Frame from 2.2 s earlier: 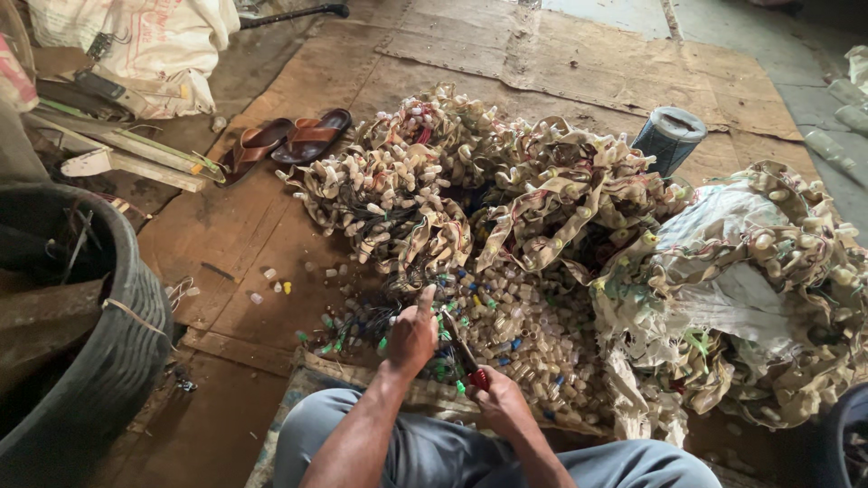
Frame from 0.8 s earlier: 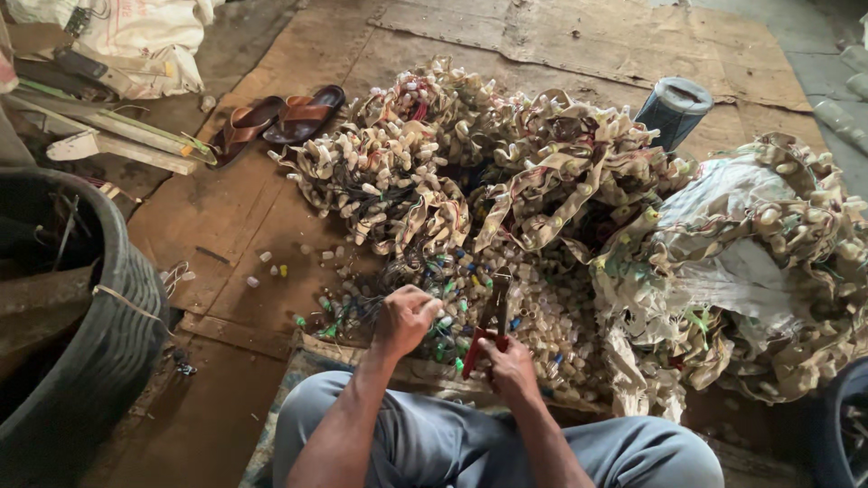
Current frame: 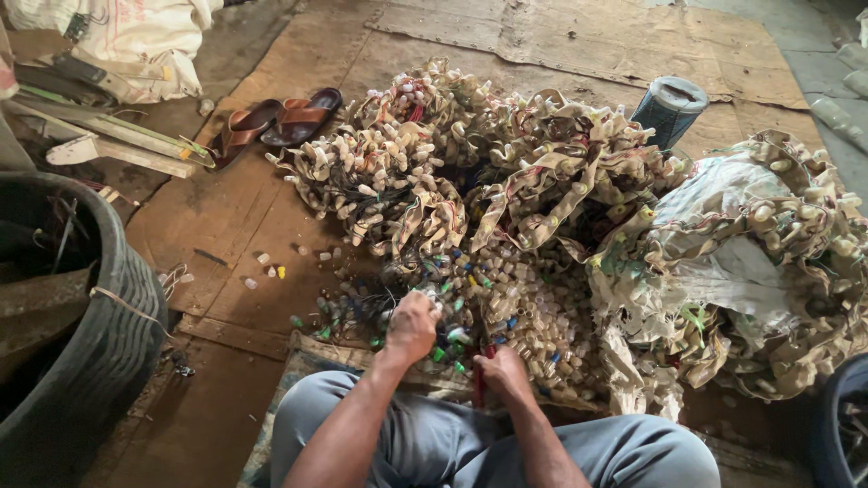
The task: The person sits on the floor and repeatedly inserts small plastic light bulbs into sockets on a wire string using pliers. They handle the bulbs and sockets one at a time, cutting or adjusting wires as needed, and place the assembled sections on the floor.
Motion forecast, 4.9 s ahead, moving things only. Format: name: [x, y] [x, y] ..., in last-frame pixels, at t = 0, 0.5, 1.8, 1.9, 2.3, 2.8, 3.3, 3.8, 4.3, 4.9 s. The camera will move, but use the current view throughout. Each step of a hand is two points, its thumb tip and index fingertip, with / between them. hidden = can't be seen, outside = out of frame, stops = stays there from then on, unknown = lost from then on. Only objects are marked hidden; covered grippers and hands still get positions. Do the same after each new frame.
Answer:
red-handled pliers: [484, 352] [476, 384] [470, 363] [472, 355] [468, 331] [457, 339] [455, 341] [458, 335] [479, 323] [481, 343]
left hand: [435, 309]/[429, 309] [436, 306]/[435, 304] [434, 294]/[436, 289] [433, 292]/[433, 288] [433, 289]/[431, 290] [430, 296]/[434, 295] [429, 299]/[433, 300] [426, 303]/[435, 301] [424, 293]/[422, 279] [419, 353]/[436, 333]
right hand: [477, 356]/[480, 366] [440, 325]/[441, 304] [478, 366]/[487, 365] [477, 366]/[481, 368] [474, 371]/[469, 350] [463, 376]/[465, 360] [463, 380]/[466, 364] [459, 350]/[469, 356] [475, 339]/[469, 344] [480, 357]/[485, 364]

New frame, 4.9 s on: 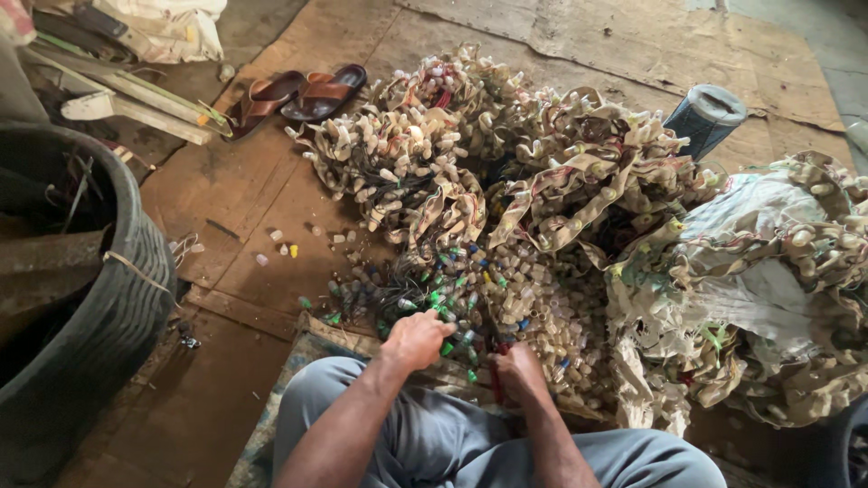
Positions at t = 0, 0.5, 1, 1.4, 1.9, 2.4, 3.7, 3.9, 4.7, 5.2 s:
red-handled pliers: [495, 342] [506, 329] [536, 324] [538, 325] [503, 321] [531, 305] [484, 326] [484, 327] [485, 324] [510, 316]
string of green-socket light bulbs: [410, 301] [418, 299] [408, 241] [404, 297] [397, 295] stops
left hand: [429, 346]/[448, 327] [415, 281]/[417, 257] [369, 191]/[374, 188] [335, 246]/[328, 238] [446, 282]/[439, 282] [449, 291]/[437, 291] [449, 284]/[447, 278] [449, 288]/[448, 284] [449, 286]/[451, 280] [449, 264]/[442, 267]
right hand: [490, 355]/[494, 362] [503, 340]/[508, 349] [528, 323]/[525, 329] [517, 329]/[516, 330] [493, 340]/[497, 327] [514, 345]/[517, 326] [486, 370]/[483, 353] [487, 371]/[482, 354] [478, 344]/[480, 356] [498, 335]/[497, 342]

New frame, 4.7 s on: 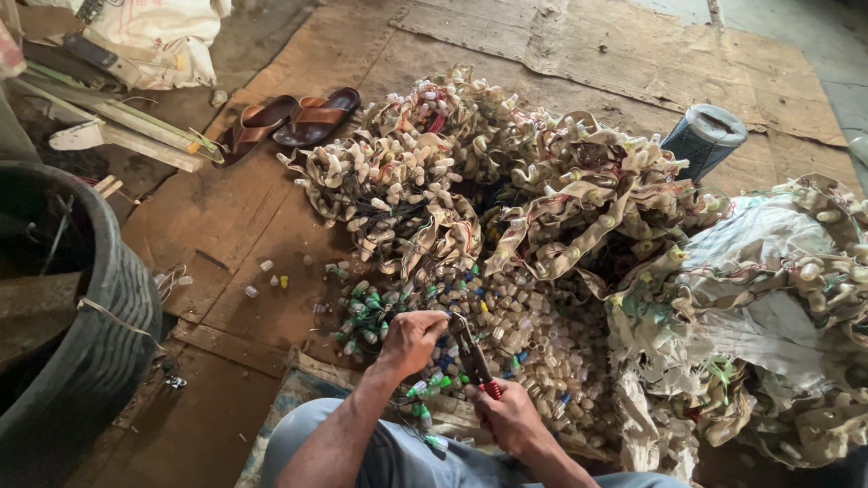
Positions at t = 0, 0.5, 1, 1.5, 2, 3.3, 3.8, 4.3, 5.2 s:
red-handled pliers: [479, 370] [505, 362] [491, 368] [487, 402] [487, 402] [487, 402] [487, 402] [487, 402] [499, 373]
string of green-socket light bulbs: [387, 329] [390, 328] [400, 317] [400, 330] stops
left hand: [443, 323]/[445, 316] [443, 299]/[437, 301] [426, 264]/[427, 268] [464, 333]/[467, 338] [473, 360]/[483, 354] [476, 349]/[479, 346] [461, 340]/[465, 331] [475, 328]/[474, 323] [456, 297]/[455, 296]
right hand: [474, 384]/[477, 397] [495, 375]/[494, 382] [479, 388]/[480, 392] [494, 344]/[482, 351] [499, 348]/[494, 364] [523, 351]/[524, 329] [516, 337]/[509, 338] [505, 373]/[500, 374] [497, 408]/[485, 393]

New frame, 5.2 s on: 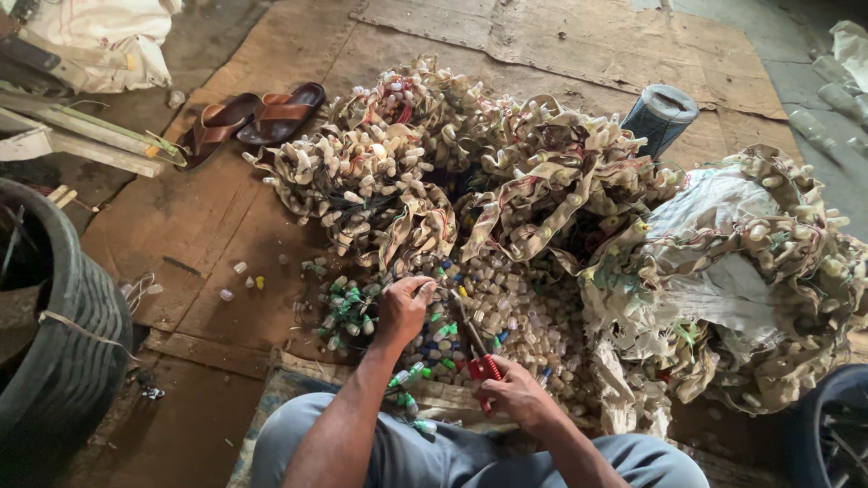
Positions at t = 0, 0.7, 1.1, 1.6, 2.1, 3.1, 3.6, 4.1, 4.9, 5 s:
red-handled pliers: [477, 351] [469, 349] [466, 346] [514, 330] [497, 348] [471, 382] stops
left hand: [432, 284]/[431, 283] [437, 291]/[435, 288] [437, 293]/[436, 293] [442, 300]/[444, 303] [456, 274]/[458, 269] [434, 333]/[433, 323] [445, 350]/[442, 331] [437, 316]/[436, 311] [446, 312]/[443, 309] [447, 312]/[444, 309]
right hand: [478, 387]/[465, 374] [469, 381]/[461, 370] [467, 371]/[468, 365] [501, 334]/[501, 353] [493, 360]/[495, 366] [494, 324]/[479, 319] [463, 338]/[458, 337] [453, 300]/[456, 319] [472, 314]/[470, 308] [476, 316]/[472, 308]

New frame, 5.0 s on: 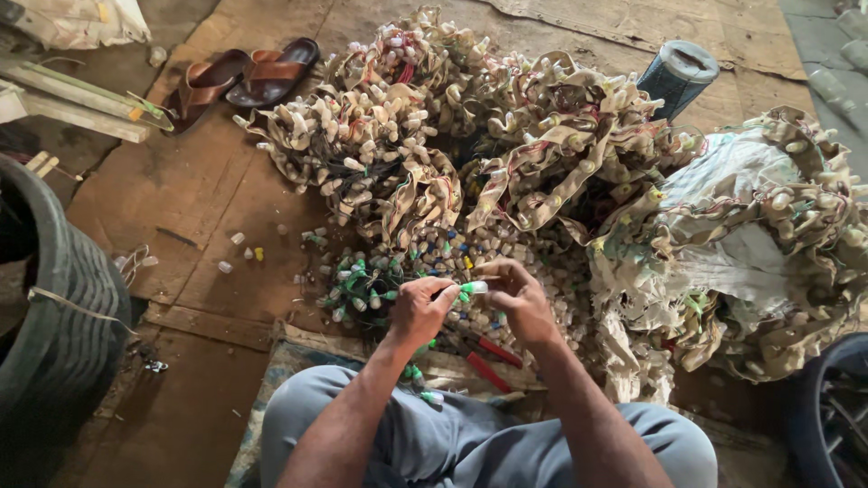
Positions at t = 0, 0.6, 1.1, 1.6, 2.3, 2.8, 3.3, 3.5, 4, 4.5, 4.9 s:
left hand: [457, 289]/[453, 285] [459, 290]/[455, 285] [457, 293]/[453, 282] [459, 295]/[458, 288] [433, 276]/[433, 272] [437, 279]/[439, 275] [429, 270]/[432, 265] [444, 284]/[450, 276] [456, 289]/[456, 282] [458, 294]/[464, 298] [449, 284]/[449, 279]
right hand: [487, 292]/[483, 284] [492, 285]/[485, 280] [485, 288]/[479, 285] [477, 292]/[470, 286] [480, 295]/[476, 301] [478, 310]/[463, 293] [518, 259]/[509, 259] [495, 275]/[486, 278] [459, 294]/[464, 304] [473, 289]/[466, 299] [467, 289]/[467, 298]

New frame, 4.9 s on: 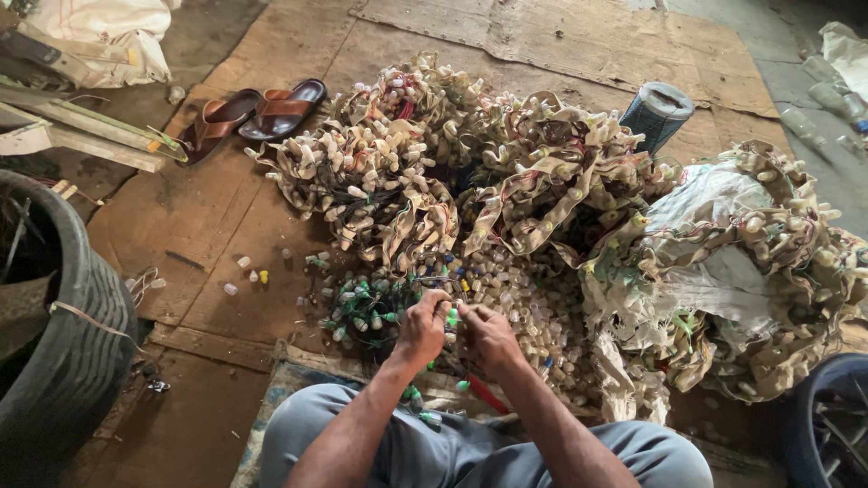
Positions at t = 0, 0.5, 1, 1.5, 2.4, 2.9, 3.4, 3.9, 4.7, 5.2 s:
red-handled pliers: [477, 384] [477, 384] [477, 384] [477, 384] [477, 384] [464, 366] [501, 320] [450, 337] [453, 341] [464, 341]
left hand: [447, 302]/[446, 298] [444, 299]/[443, 296] [443, 299]/[442, 295] [444, 303]/[444, 298] [440, 298]/[442, 295] [416, 280]/[420, 276] [409, 275]/[415, 274] [416, 281]/[419, 282] stops
right hand: [463, 307]/[463, 315] [464, 312]/[460, 303] [459, 312]/[453, 309] [479, 302]/[474, 296] [484, 352]/[483, 341] [475, 382]/[481, 386] [505, 349]/[501, 357] [451, 367]/[452, 368] [451, 366]/[454, 368] [459, 344]/[457, 362]

